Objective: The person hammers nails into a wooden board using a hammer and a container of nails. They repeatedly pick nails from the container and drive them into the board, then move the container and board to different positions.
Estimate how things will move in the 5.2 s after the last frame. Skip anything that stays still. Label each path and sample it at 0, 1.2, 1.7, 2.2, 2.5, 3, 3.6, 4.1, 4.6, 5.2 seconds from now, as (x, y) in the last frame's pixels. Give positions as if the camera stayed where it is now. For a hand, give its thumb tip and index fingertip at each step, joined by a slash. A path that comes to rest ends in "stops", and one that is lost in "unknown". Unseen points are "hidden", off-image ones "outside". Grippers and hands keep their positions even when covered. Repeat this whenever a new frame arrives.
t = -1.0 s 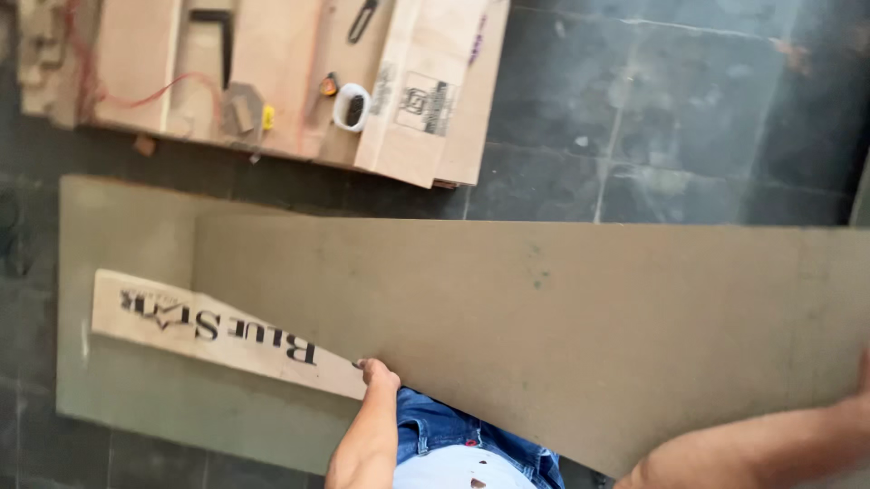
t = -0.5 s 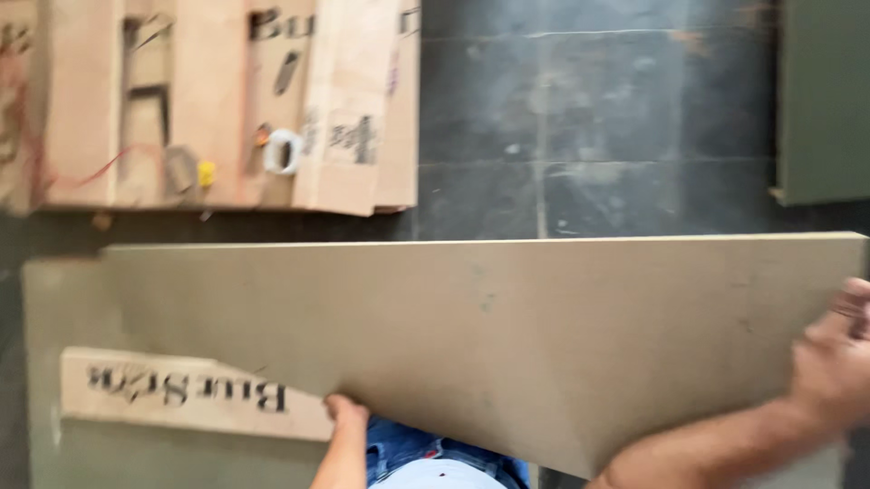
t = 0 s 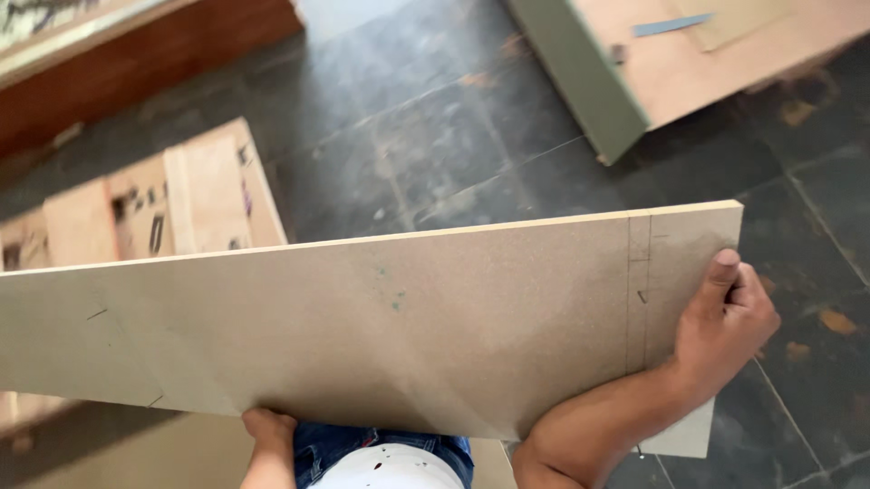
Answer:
long plain beige board: (313, 333) outside outside outside outside (575, 5) (726, 42) hidden hidden hidden
left hand: (244, 389)/(258, 371) (532, 3)/(534, 22) outside outside (521, 32)/(516, 43) (588, 173)/(582, 175) (572, 217)/(569, 207) (430, 310)/(421, 303) (274, 427)/(291, 422) (217, 477)/(243, 468)
right hand: (727, 255)/(709, 304) outside (867, 13)/(850, 54) outside (759, 55)/(743, 85) (681, 117)/(677, 128) (589, 196)/(567, 200) (400, 285)/(406, 309) (241, 396)/(253, 393) (122, 424)/(124, 401)

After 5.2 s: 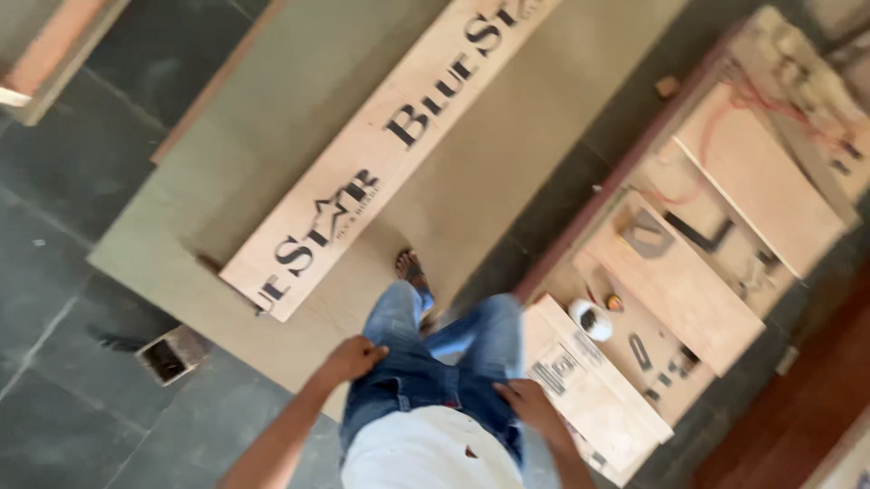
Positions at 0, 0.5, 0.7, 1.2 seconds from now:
left hand: (387, 349)/(371, 360) (433, 165)/(442, 173) (418, 134)/(425, 138) (380, 173)/(390, 179)
right hand: (493, 388)/(507, 398) (483, 98)/(478, 108) (454, 91)/(453, 102) (452, 95)/(449, 102)

